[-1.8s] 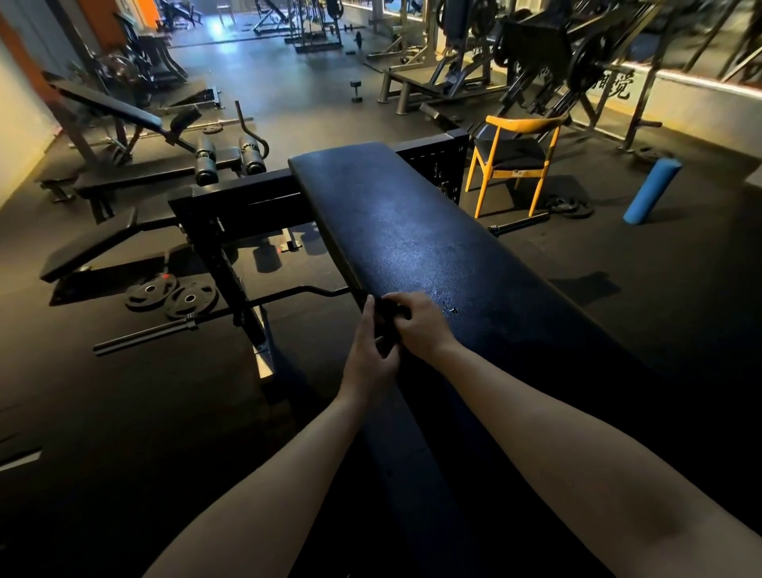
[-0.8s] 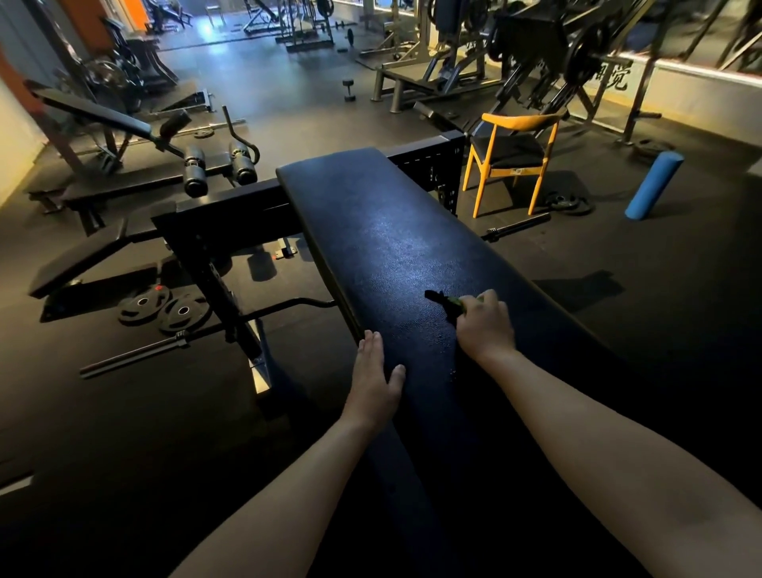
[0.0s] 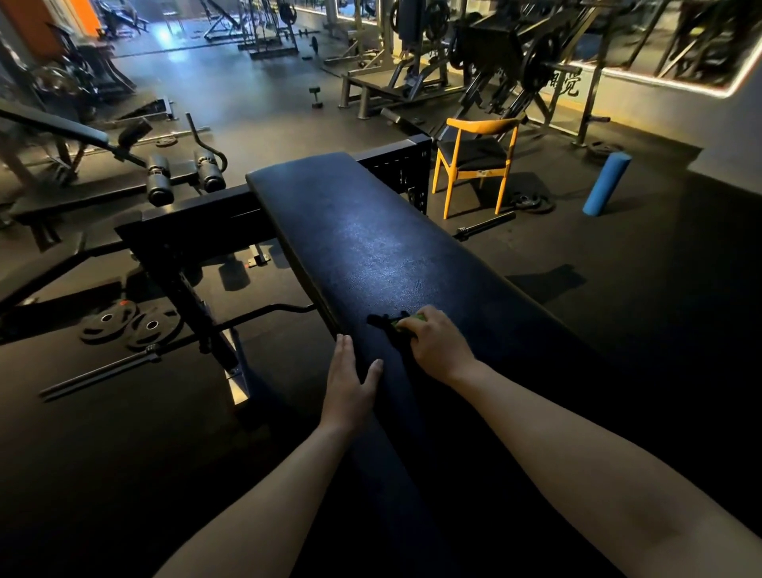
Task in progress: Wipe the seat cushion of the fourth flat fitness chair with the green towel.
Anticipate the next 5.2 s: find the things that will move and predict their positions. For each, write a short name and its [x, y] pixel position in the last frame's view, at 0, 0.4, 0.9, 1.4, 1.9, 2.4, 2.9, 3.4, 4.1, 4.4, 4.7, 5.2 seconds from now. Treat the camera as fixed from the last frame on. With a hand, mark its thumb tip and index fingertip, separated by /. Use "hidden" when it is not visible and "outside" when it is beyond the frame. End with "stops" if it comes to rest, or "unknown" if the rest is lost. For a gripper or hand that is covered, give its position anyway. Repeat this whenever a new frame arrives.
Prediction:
green and black towel: [399, 324] [364, 330] [408, 329] [389, 334] [476, 303] [439, 309] [540, 295] [461, 319] [523, 320] [478, 329] [556, 300] [475, 333]
left hand: [378, 361]/[345, 336] [376, 378]/[356, 352] [384, 377]/[373, 344] [384, 372]/[375, 352] [453, 351]/[437, 321] [452, 351]/[438, 322] [453, 351]/[441, 323] stops
right hand: [416, 334]/[400, 327] [372, 345]/[359, 328] [420, 339]/[401, 329] [404, 342]/[388, 325] [488, 314]/[468, 301] [445, 318]/[434, 303] [551, 306]/[541, 295] [472, 332]/[463, 317] [522, 325]/[528, 322] [471, 344]/[477, 331] [552, 317]/[556, 308] [474, 346]/[474, 339]

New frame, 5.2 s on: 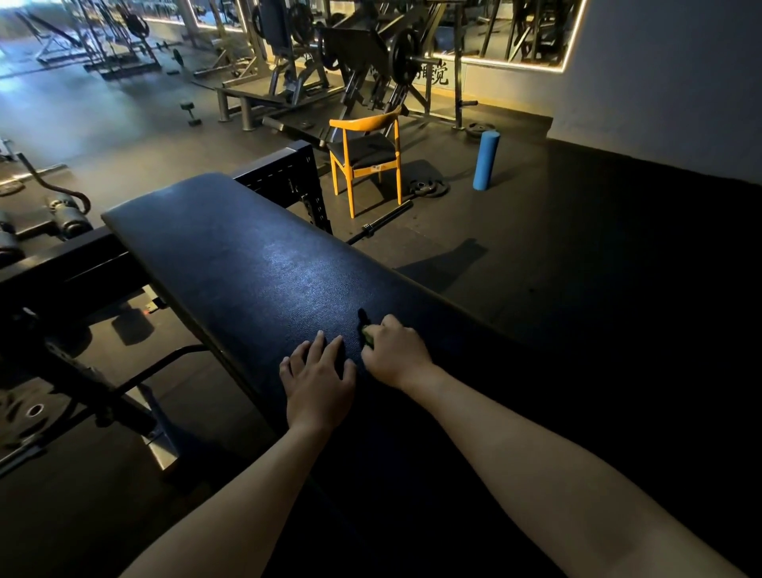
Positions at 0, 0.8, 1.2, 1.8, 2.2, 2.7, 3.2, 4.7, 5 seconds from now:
green and black towel: [367, 333] [357, 336] [381, 327] [312, 330] [255, 367] [241, 361] [241, 390] [288, 461] [280, 482]
left hand: [349, 359]/[337, 334] [338, 370]/[333, 340] [288, 394]/[252, 368] [282, 412]/[247, 377] [278, 425]/[241, 379] [270, 422]/[225, 372] [257, 420]/[239, 370] [296, 476]/[281, 443] [295, 485]/[280, 456]
right hand: [367, 346]/[368, 338] [361, 352]/[363, 348] [385, 339]/[388, 336] [315, 337]/[319, 329] [256, 379]/[260, 372] [246, 366]/[245, 357] [229, 400]/[231, 382] [318, 445]/[309, 435] [320, 449]/[309, 435]

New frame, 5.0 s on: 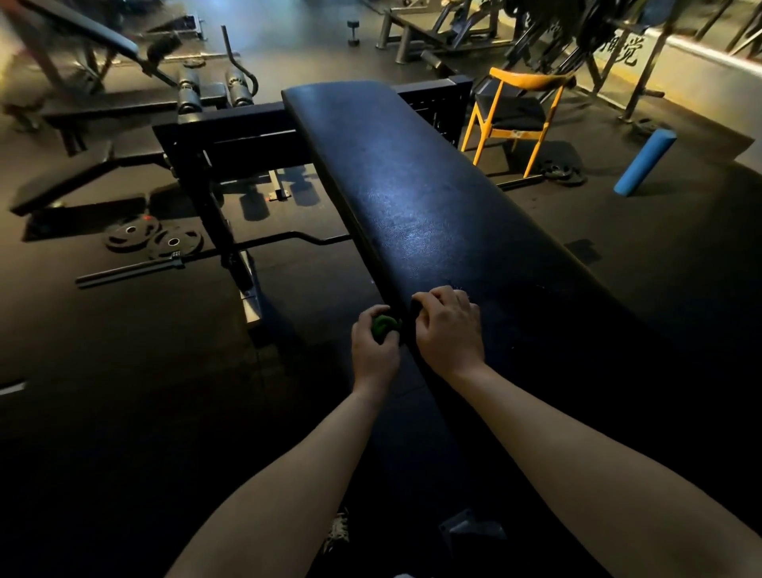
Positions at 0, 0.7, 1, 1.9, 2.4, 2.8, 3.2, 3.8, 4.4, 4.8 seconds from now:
green and black towel: [383, 327] [396, 319] [404, 343] [422, 352] [433, 306] [418, 277] [405, 279] [478, 258] [463, 272] [522, 259]
left hand: [394, 334]/[390, 308] [395, 332]/[402, 308] [403, 356]/[410, 333] [422, 358]/[435, 346] [434, 314]/[416, 277] [415, 319]/[386, 278] [419, 312]/[407, 283] [420, 309]/[401, 279] [462, 309]/[446, 274] [466, 308]/[456, 278]
right hand: [423, 316]/[416, 304] [432, 319]/[419, 308] [439, 331]/[425, 319] [439, 322]/[426, 314] [424, 307]/[436, 294] [428, 284]/[420, 270] [409, 293]/[394, 278] [501, 261]/[488, 250] [479, 285]/[468, 269] [543, 276]/[533, 262]

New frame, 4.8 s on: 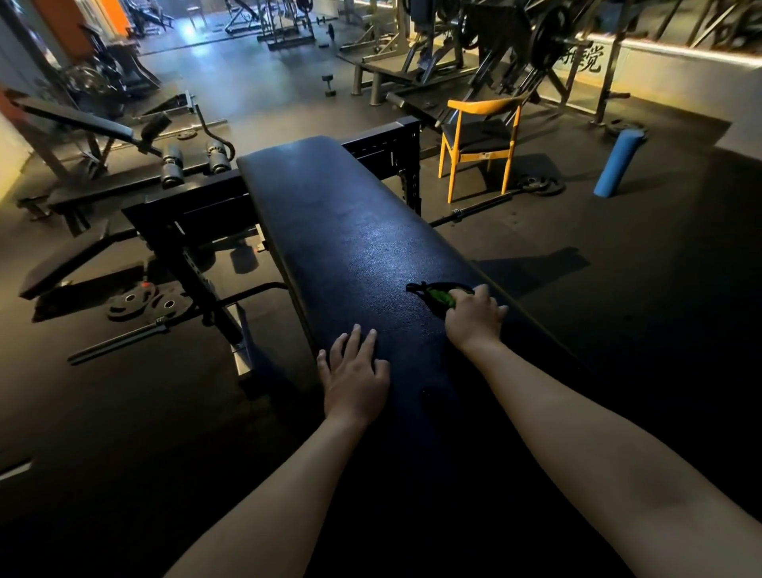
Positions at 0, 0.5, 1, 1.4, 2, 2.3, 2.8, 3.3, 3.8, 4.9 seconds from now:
green and black towel: [439, 297] [421, 310] [500, 292] [425, 319] [467, 308] [432, 323] [484, 315] [517, 298] [455, 324] [368, 348]
left hand: [378, 356]/[370, 326] [401, 351]/[394, 320] [404, 352]/[399, 321] [406, 355]/[402, 323] [410, 355]/[405, 324] [412, 360]/[409, 329] [415, 362]/[412, 329] [415, 365]/[414, 331] [416, 364]/[412, 330] [351, 379]/[340, 350]
right hand: [459, 311]/[453, 298] [439, 318]/[428, 302] [515, 305]/[510, 304] [423, 332]/[418, 316] [462, 328]/[470, 322] [438, 337]/[436, 321] [475, 333]/[482, 324] [520, 319]/[520, 302] [445, 342]/[447, 337] [364, 370]/[362, 353]

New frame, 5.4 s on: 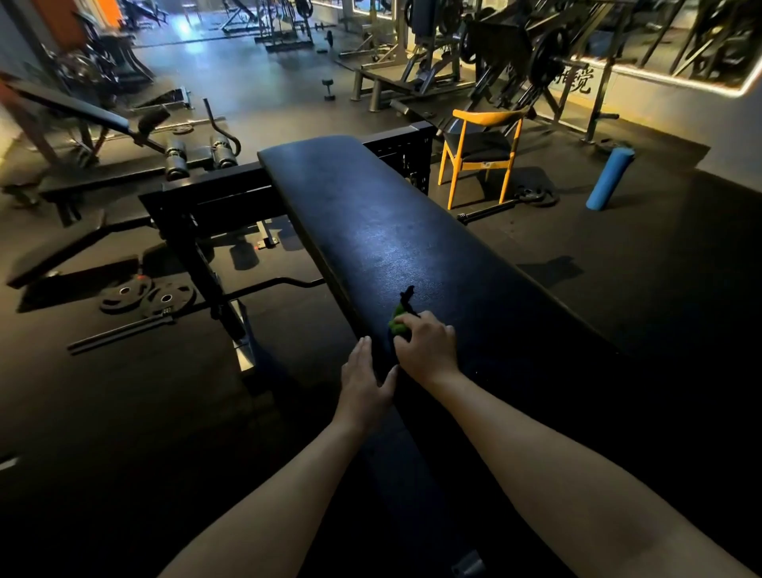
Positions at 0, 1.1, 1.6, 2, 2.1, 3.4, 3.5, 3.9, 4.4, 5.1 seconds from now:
green and black towel: [401, 321] [386, 364] [361, 359] [391, 375] [397, 388] [393, 365] [395, 371] [414, 406] [447, 460] [407, 373]
left hand: [396, 369]/[365, 340] [394, 385]/[371, 335] [365, 370]/[357, 344] [395, 384]/[394, 375] [404, 397]/[403, 390] [399, 373]/[393, 368] [404, 376]/[399, 375] [422, 412]/[416, 412] [453, 467]/[448, 472] [426, 418]/[376, 369]
right hand: [399, 337]/[394, 329] [390, 365]/[379, 352] [409, 388]/[403, 363] [415, 381]/[410, 362] [421, 381]/[414, 362] [443, 406]/[429, 385] [444, 406]/[431, 387] [450, 408]/[434, 388] [463, 438]/[445, 422] [421, 378]/[409, 354]

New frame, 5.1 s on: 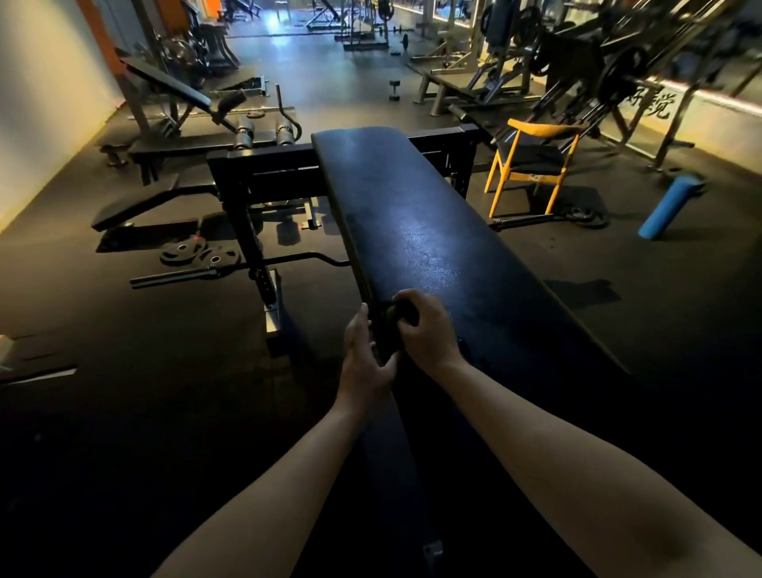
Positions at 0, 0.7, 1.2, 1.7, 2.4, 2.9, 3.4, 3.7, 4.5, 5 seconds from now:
green and black towel: [391, 316] [438, 307] [421, 308] [506, 300] [524, 313] [575, 316] [521, 321] [579, 324] [499, 321] [425, 312]
left hand: [399, 356]/[364, 308] [404, 350]/[389, 322] [406, 345]/[391, 321] [469, 346]/[455, 316] [470, 348]/[461, 319] [484, 353]/[473, 325] [483, 354]/[474, 327] [485, 354]/[474, 327] [428, 346]/[413, 318] [413, 353]/[384, 325]
right hand: [401, 322]/[395, 301] [445, 323]/[430, 311] [419, 332]/[403, 319] [515, 315]/[493, 304] [528, 318]/[517, 311] [588, 327]/[576, 310] [532, 327]/[516, 314] [587, 332]/[573, 319] [505, 324]/[495, 319] [428, 321]/[419, 314]

